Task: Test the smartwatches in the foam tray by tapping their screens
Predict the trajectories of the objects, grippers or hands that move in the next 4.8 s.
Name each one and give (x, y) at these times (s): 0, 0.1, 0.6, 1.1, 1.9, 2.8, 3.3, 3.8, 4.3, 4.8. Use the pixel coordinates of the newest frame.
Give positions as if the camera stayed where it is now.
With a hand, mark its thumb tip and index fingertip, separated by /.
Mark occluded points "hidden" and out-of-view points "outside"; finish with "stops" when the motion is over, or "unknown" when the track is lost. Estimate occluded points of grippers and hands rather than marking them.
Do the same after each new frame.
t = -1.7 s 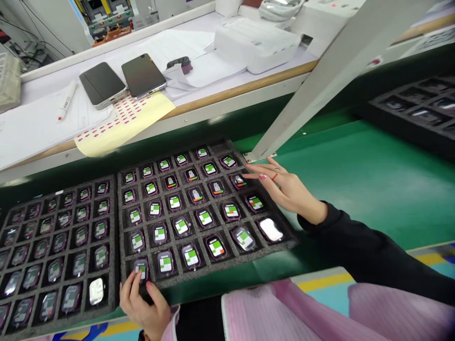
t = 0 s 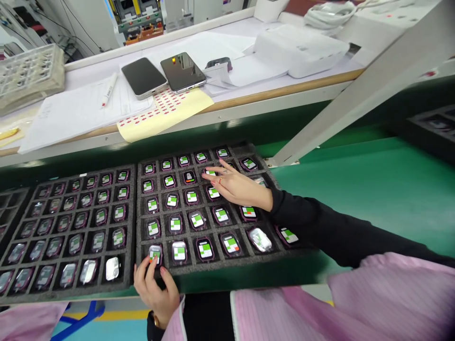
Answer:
left hand: (161, 267)/(155, 257) (161, 267)/(155, 258) (161, 267)/(156, 258) (161, 267)/(156, 258) (161, 266)/(155, 256) (76, 310)/(72, 310) (78, 304)/(78, 297) (81, 298)/(81, 291) (83, 294)/(78, 295) (85, 288)/(82, 290)
right hand: (213, 183)/(203, 178) (205, 184)/(196, 178) (210, 184)/(201, 179) (238, 174)/(226, 169) (323, 160)/(327, 139) (263, 191)/(264, 194) (266, 199)/(269, 200) (251, 205)/(261, 222) (282, 193)/(275, 197) (254, 202)/(250, 203)

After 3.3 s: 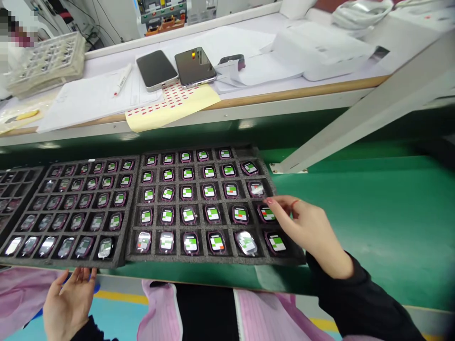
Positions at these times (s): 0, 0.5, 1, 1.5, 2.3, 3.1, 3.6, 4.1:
black foam tray of lit smartwatches: (205, 201) (205, 201) (205, 201) (205, 201) (203, 210) (163, 214) (144, 216) (136, 217)
black foam tray of dim smartwatches: (75, 207) (76, 206) (75, 207) (74, 213) (52, 207) (37, 221) (67, 214) hidden
left hand: (76, 272)/(77, 267) (79, 268)/(80, 261) (82, 264)/(77, 264) (84, 260)/(81, 261) (51, 255)/(47, 248) (68, 265)/(57, 254) (65, 259)/(68, 266) unknown
right hand: (263, 202)/(267, 204) (247, 206)/(255, 224) (281, 198)/(275, 201) (251, 204)/(248, 205) (265, 203)/(262, 206) (141, 214)/(147, 193) (137, 211)/(143, 196) (128, 200)/(135, 182)

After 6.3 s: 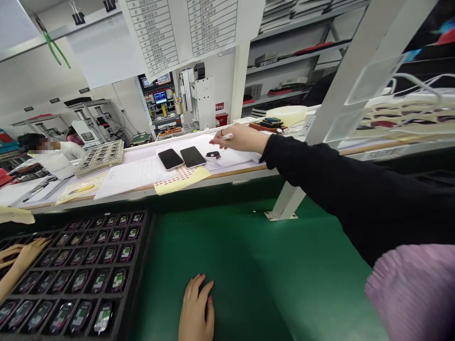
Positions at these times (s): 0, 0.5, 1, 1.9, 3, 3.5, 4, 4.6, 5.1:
white pen with red tip: (225, 137) (215, 162) (237, 122) (198, 168) (230, 180) (213, 142) (213, 145) (215, 141) (215, 140)
small white paper notepad: (227, 159) (243, 148) (224, 138) (187, 168) (206, 170) (218, 166) stops
left hand: (205, 297)/(213, 282) (205, 298)/(213, 283) (206, 299)/(214, 283) (206, 298)/(214, 283) (209, 198)/(207, 181) (214, 178)/(215, 169) stops
right hand: (209, 141)/(213, 146) (219, 164)/(210, 162) (229, 127)/(227, 121) (191, 176)/(191, 169) (218, 177)/(222, 174) (213, 126)/(203, 149) (193, 148)/(201, 153) (203, 155)/(208, 154) (204, 155)/(210, 153)

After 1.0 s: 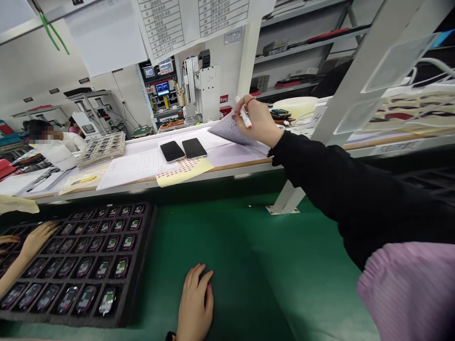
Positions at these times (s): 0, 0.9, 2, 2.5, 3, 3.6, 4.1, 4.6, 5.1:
white pen with red tip: (243, 113) (201, 161) (234, 173) (219, 133) (218, 136) (219, 133) (220, 132) (223, 128) (241, 125)
small white paper notepad: (229, 130) (190, 160) (209, 162) (221, 159) (221, 162) (221, 162) (221, 162) (222, 161) (218, 154)
left hand: (206, 287)/(214, 273) (206, 286)/(214, 273) (212, 191)/(211, 173) (217, 170)/(219, 162) (212, 171)/(220, 165) (213, 171)/(220, 165) (215, 171)/(221, 165) (215, 171)/(220, 165) (203, 157)/(212, 154)
right hand: (235, 118)/(233, 112) (194, 168)/(195, 161) (222, 169)/(226, 167) (219, 117)/(207, 141) (197, 140)/(205, 145) (207, 148)/(212, 146) (207, 147)/(214, 145) (208, 144)/(216, 143) (212, 115)/(217, 124)

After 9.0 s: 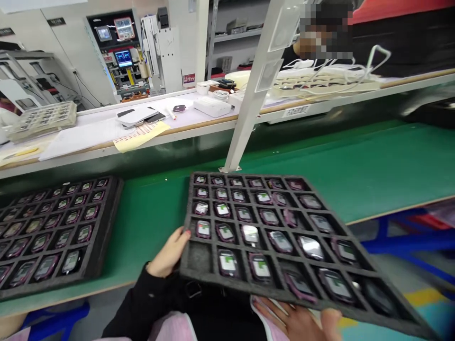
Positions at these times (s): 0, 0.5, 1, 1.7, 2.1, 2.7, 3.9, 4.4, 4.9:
black foam tray of purple smartwatches: (274, 237) (194, 228) (185, 193) stops
left hand: (191, 229)/(194, 228) (111, 265)/(117, 259) (123, 229)/(126, 225) (155, 230)/(153, 220) (156, 224)/(155, 218) (158, 221)/(159, 219) (155, 220)/(158, 218) (150, 199)/(154, 193) (151, 233)/(153, 225)

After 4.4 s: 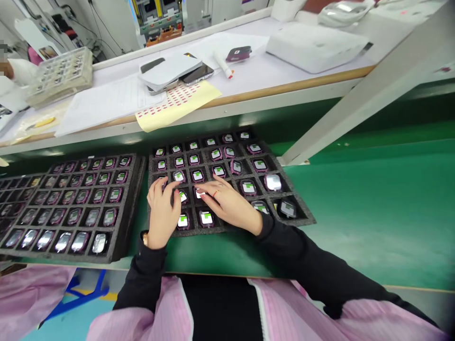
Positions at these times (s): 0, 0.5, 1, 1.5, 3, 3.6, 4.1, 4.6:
left hand: (175, 193)/(179, 184) (174, 231)/(176, 221) (174, 232)/(178, 221) (175, 232)/(179, 221) (177, 233)/(180, 221) (181, 240)/(180, 226) (201, 247)/(209, 242) (220, 246)/(227, 242)
right hand: (202, 196)/(194, 191) (215, 222)/(203, 221) (244, 215)/(227, 213) (224, 225)/(207, 220) (220, 222)/(203, 219) (246, 215)/(228, 205) (253, 217)/(235, 210) (291, 215)/(271, 203)

